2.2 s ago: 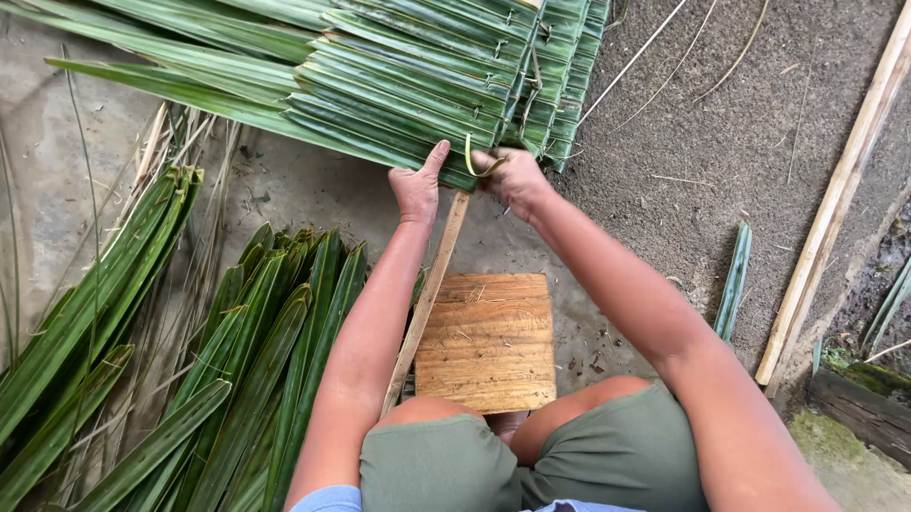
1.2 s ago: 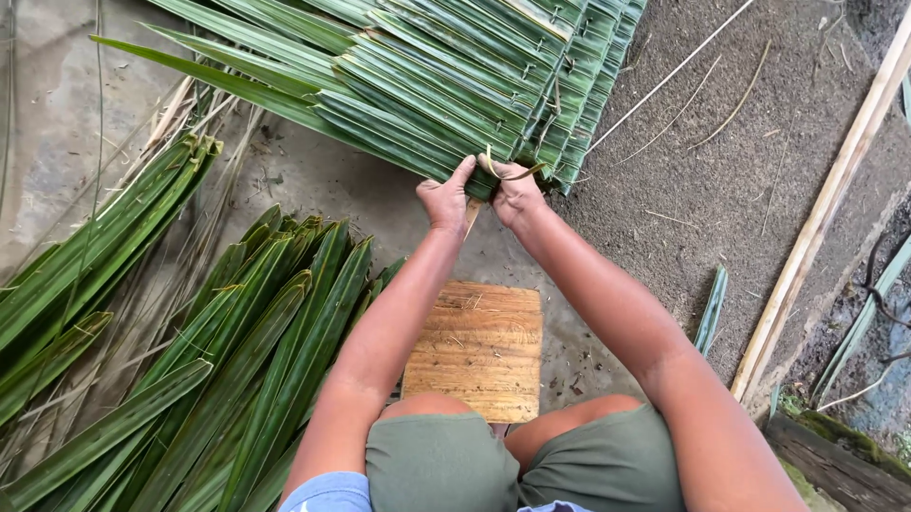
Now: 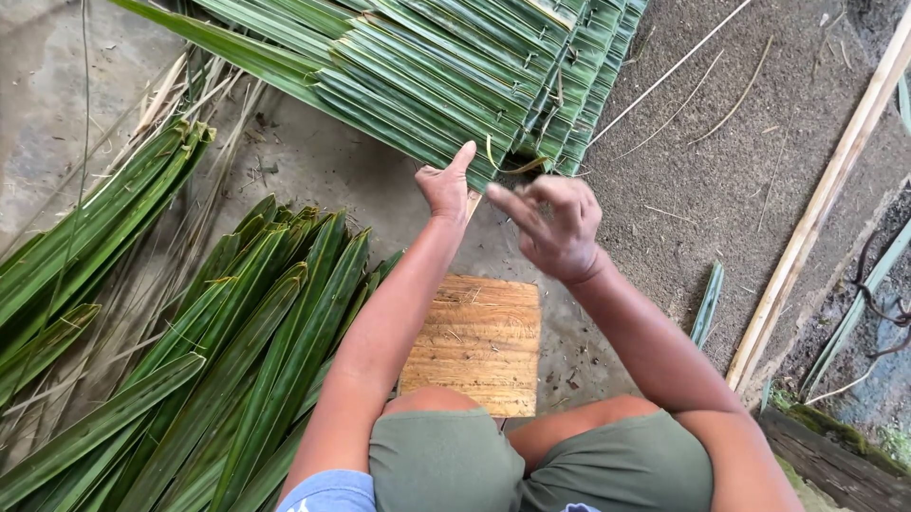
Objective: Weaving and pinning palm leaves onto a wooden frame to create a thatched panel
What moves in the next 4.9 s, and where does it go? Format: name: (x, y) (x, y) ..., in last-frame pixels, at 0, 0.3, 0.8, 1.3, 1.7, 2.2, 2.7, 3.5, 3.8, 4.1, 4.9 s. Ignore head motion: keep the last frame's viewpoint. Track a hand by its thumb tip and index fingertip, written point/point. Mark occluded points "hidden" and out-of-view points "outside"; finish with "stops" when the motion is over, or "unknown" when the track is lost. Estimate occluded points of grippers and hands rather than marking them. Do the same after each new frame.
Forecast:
thatched palm leaf panel on a wooden slat: (434, 74) (434, 74) (438, 84) (438, 94) (435, 98) (433, 97) (445, 91) stops
thin yellow-green stitching strip: (498, 162) (522, 126) (501, 153) (494, 156) (488, 161) (477, 166) (476, 157) (464, 152) (469, 154) stops
left hand: (478, 148)/(462, 154) (471, 147)/(434, 183) (476, 156)/(460, 154) (477, 146)/(444, 184) (476, 144)/(446, 181) (472, 145)/(460, 167) (471, 143)/(465, 159) (469, 151)/(454, 163) (468, 152)/(452, 159) (474, 151)/(452, 151) (476, 152)/(455, 149)
right hand: (525, 193)/(491, 191) (539, 83)/(550, 56) (500, 143)/(504, 141) (487, 144)/(496, 141) (492, 143)/(501, 145) (487, 149)/(493, 151) (486, 151)/(488, 151) (468, 174)/(474, 170) (484, 167)/(492, 176) (475, 165)/(485, 175) (470, 171)/(478, 178)

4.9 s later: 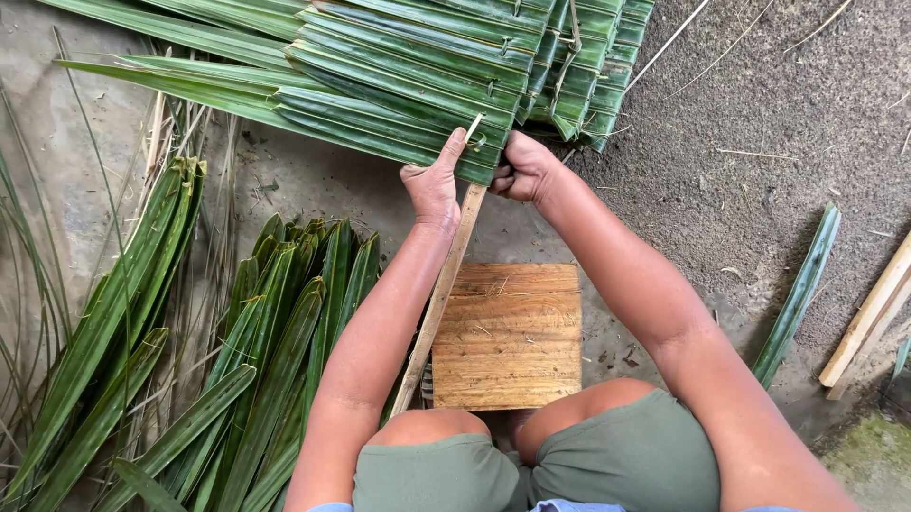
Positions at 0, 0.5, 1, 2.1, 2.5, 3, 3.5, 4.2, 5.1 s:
thatched palm leaf panel on a wooden slat: (410, 74) (410, 71) (420, 46) (417, 22) (404, 32) (414, 49) (414, 129) stops
thin yellow-green stitching strip: (473, 128) (467, 160) stops
small bunch of green palm leaves: hidden hidden hidden hidden hidden hidden hidden (303, 362) (329, 385)
left hand: (472, 126)/(448, 125) (471, 122)/(451, 123) (470, 123)/(460, 129) (440, 119)/(447, 135) (430, 99)/(409, 127) (433, 104)/(407, 146) (341, 286)/(333, 276) (313, 349)/(274, 346) (320, 431)/(306, 434)
right hand: (479, 140)/(487, 147) (495, 148)/(495, 144) (448, 176)/(446, 172) (491, 279)/(440, 211) (427, 85)/(427, 64) (434, 76)/(419, 56) (494, 208)/(495, 179) (419, 456)/(420, 466) (357, 353)/(370, 333)

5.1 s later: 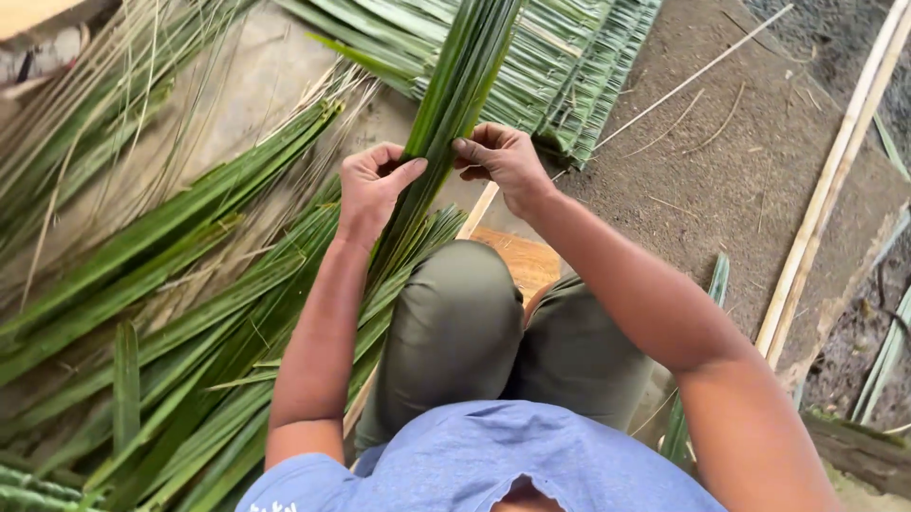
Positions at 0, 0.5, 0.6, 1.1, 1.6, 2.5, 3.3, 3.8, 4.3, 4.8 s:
small bunch of green palm leaves: (438, 149) (411, 166) (411, 170) (408, 188) (435, 154) (499, 235) (496, 195) stops
left hand: (432, 161)/(423, 162) (390, 171)/(378, 178) (393, 173)/(379, 180) (416, 191)/(407, 179) (452, 161)/(448, 146) (476, 222)/(462, 205) (404, 154)/(408, 154) (477, 175)/(476, 187) stops
right hand: (455, 144)/(460, 145) (444, 153)/(443, 146) (434, 159)/(433, 151) (410, 189)/(412, 178) (436, 142)/(441, 134) (529, 251)/(528, 241) (504, 201)/(506, 193) (504, 199)/(509, 193) (503, 201)/(507, 200) (503, 195)/(506, 192)

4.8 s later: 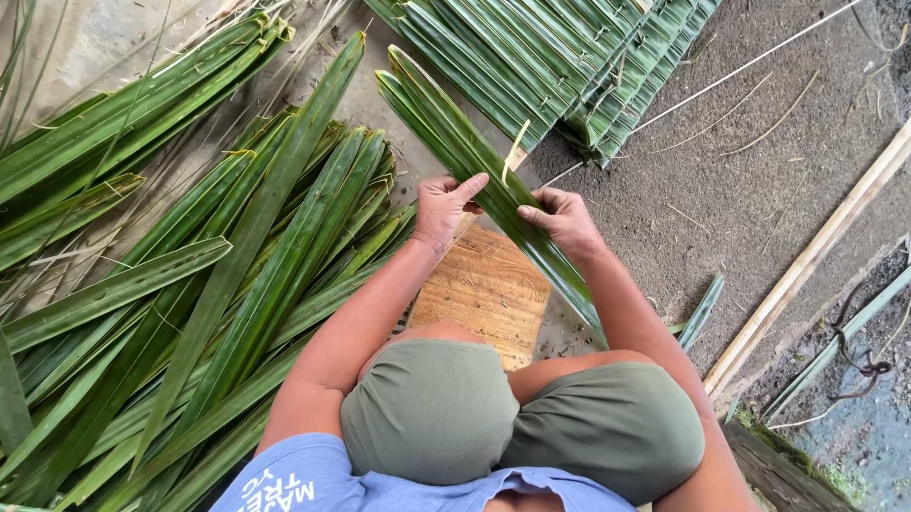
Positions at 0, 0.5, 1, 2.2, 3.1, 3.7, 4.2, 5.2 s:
small bunch of green palm leaves: (504, 199) (504, 199) (502, 196) (501, 203) (496, 169) (495, 165) (506, 173) (496, 167)
left hand: (490, 178)/(484, 180) (490, 178)/(483, 180) (482, 173)/(479, 181) (484, 183)/(477, 183) (461, 148)/(454, 155) (473, 147)/(466, 153) (505, 155)/(490, 146) (498, 153)/(486, 153)
right hand: (511, 214)/(515, 207) (511, 214)/(514, 210) (511, 213)/(515, 209) (510, 216)/(514, 213) (521, 184)/(526, 171) (514, 180)/(519, 166) (523, 183)/(531, 168) (493, 157)/(499, 166)

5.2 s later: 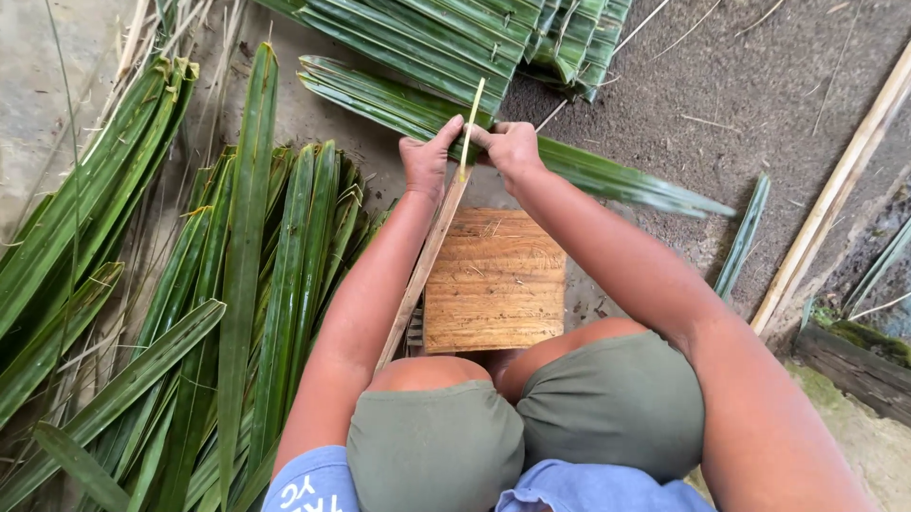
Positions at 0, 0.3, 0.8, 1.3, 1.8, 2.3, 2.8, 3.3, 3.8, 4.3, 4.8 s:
small bunch of green palm leaves: (467, 134) (458, 132) (405, 112) (388, 104) (382, 104) (379, 103) (382, 108) (382, 99) stops
left hand: (463, 118)/(451, 121) (456, 119)/(446, 150) (330, 83)/(260, 81) (479, 117)/(456, 115) (473, 111)/(452, 113) (467, 115)/(446, 117) (445, 132)/(431, 139) (464, 109)/(449, 117) (463, 110)/(448, 123) (465, 110)/(447, 117) (468, 96)/(454, 102)
right hand: (459, 124)/(471, 131) (459, 121)/(463, 119) (473, 131)/(476, 127) (471, 128)/(476, 123) (477, 107)/(476, 102) (475, 108)/(478, 108) (507, 130)/(497, 149) (493, 143)/(483, 148) (496, 139)/(485, 146) (507, 99)/(499, 103) (476, 90)/(483, 90)

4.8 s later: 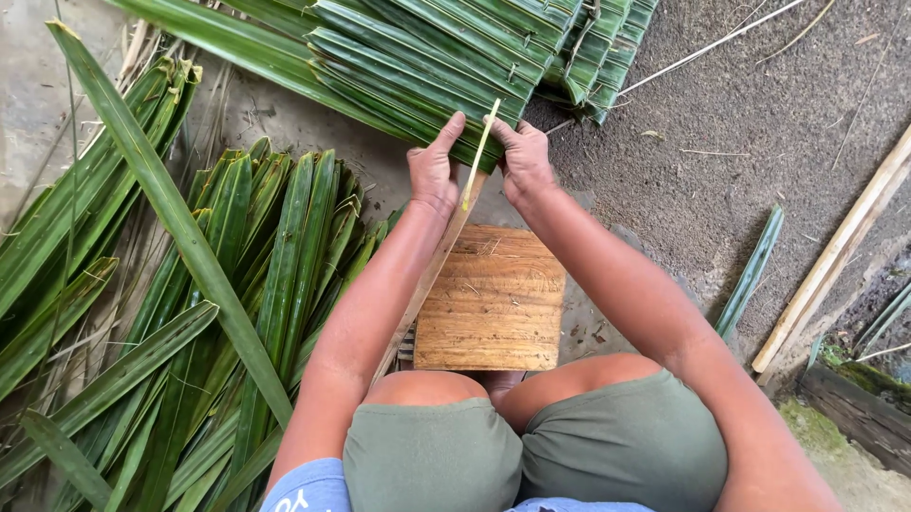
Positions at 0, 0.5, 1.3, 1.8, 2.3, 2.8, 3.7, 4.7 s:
thatched palm leaf panel on a wooden slat: (434, 64) (435, 66) (428, 57) (428, 67) (425, 84) (423, 80) (433, 62) (431, 59)
thin yellow-green stitching strip: (481, 149) (481, 149) (503, 95) (489, 118) (490, 121) (483, 126) (481, 120) (473, 114)
left hand: (471, 117)/(458, 120) (494, 115)/(477, 118) (473, 110)/(435, 143) (475, 105)/(451, 139) (474, 104)/(458, 126) (475, 105)/(463, 110) (463, 106)/(457, 118) (463, 113)/(446, 112)
right hand: (480, 111)/(488, 111) (490, 118)/(496, 118) (520, 56)/(520, 23) (502, 107)/(501, 109) (495, 104)/(501, 111) (493, 111)/(497, 115) (511, 140)/(504, 120) (490, 128)/(496, 142)

